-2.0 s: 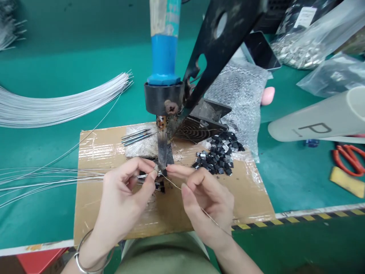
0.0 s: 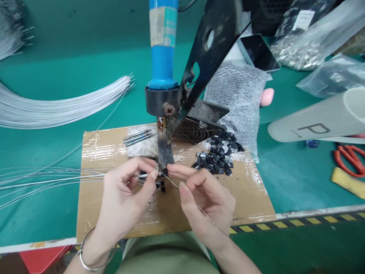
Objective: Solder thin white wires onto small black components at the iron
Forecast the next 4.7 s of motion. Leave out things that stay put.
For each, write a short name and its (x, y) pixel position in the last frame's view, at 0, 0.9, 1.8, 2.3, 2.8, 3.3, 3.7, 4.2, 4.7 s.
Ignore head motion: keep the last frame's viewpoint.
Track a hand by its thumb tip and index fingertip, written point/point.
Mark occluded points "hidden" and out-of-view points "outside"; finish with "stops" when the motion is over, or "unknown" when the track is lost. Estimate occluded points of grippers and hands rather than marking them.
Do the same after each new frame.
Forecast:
thin silver solder wire: (195, 203) (195, 204) (195, 204) (193, 205) (194, 206) (189, 206) stops

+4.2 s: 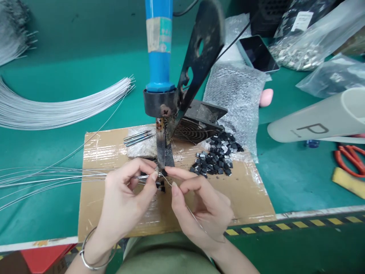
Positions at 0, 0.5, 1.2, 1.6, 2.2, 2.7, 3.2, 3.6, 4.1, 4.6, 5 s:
thin silver solder wire: (187, 206) (186, 205) (184, 204) (183, 204) (183, 205) (183, 204) (183, 203) (183, 204) (183, 204) (216, 188) (239, 177)
pair of thin white wires: (86, 173) (85, 173) (85, 172) (85, 172) (85, 173) (84, 172) (84, 173) (84, 173) (83, 173) (72, 173) hidden
small black component: (164, 173) (164, 172) (165, 173) (164, 174) (164, 173) (164, 174) (165, 174) (165, 174) (164, 174) (156, 176) (155, 177)
left hand: (155, 173)/(156, 180) (155, 174)/(157, 180) (155, 176)/(157, 181) (155, 174)/(157, 180) (155, 174)/(157, 181) (156, 175)/(158, 182) (156, 175)/(159, 182) (155, 175)/(157, 182) (155, 175)/(158, 182) (138, 178)/(143, 176) (109, 112)/(113, 114)
right hand: (174, 189)/(177, 199) (173, 188)/(176, 197) (174, 187)/(175, 197) (173, 188)/(175, 198) (172, 187)/(174, 196) (172, 187)/(174, 197) (173, 186)/(174, 195) (172, 185)/(173, 196) (172, 186)/(174, 196) (241, 174)/(225, 176) (246, 171)/(229, 171)

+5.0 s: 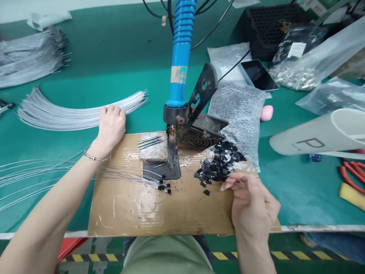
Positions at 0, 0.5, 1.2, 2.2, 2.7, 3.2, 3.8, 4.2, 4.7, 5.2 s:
thin silver solder wire: (242, 183) (238, 185) (236, 186) (239, 193) (198, 213) (205, 216) (205, 219) (203, 219) (201, 219) (222, 190)
pair of thin white wires: hidden hidden (87, 132) (71, 159) (91, 192) (95, 189) (101, 187) (104, 188) stops
right hand: (248, 177)/(232, 177) (241, 176)/(229, 180) (235, 176)/(224, 180) (259, 187)/(224, 186) (172, 218)/(174, 213) (172, 213)/(178, 222) (175, 208)/(176, 221) (214, 187)/(182, 202) (177, 201)/(181, 214) (236, 180)/(205, 183)

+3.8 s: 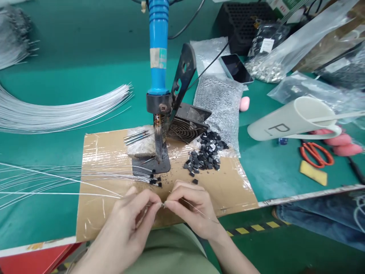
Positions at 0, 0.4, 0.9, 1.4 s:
thin silver solder wire: (194, 207) (193, 207) (191, 208) (209, 178)
left hand: (160, 207)/(162, 214) (156, 191)/(155, 204) (160, 196)/(160, 203) (156, 188)/(155, 196)
right hand: (166, 201)/(168, 213) (201, 176)/(173, 194) (167, 194)/(172, 206) (220, 167)/(193, 173)

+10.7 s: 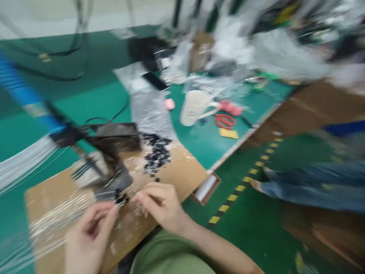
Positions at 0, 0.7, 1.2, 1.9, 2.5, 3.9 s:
thin silver solder wire: hidden (145, 201) (145, 200) hidden hidden (142, 194)
pair of thin white wires: (48, 245) (31, 251) (36, 250) (35, 249) (33, 252) (32, 257)
left hand: (120, 208)/(116, 206) (114, 208)/(114, 216) (114, 209)/(115, 220) (115, 210)/(115, 221) (115, 212)/(117, 220) (114, 212)/(114, 222)
right hand: (132, 198)/(127, 209) (116, 204)/(112, 210) (117, 206)/(115, 212) (119, 206)/(119, 214) (118, 205)/(118, 213) (116, 208)/(119, 215)

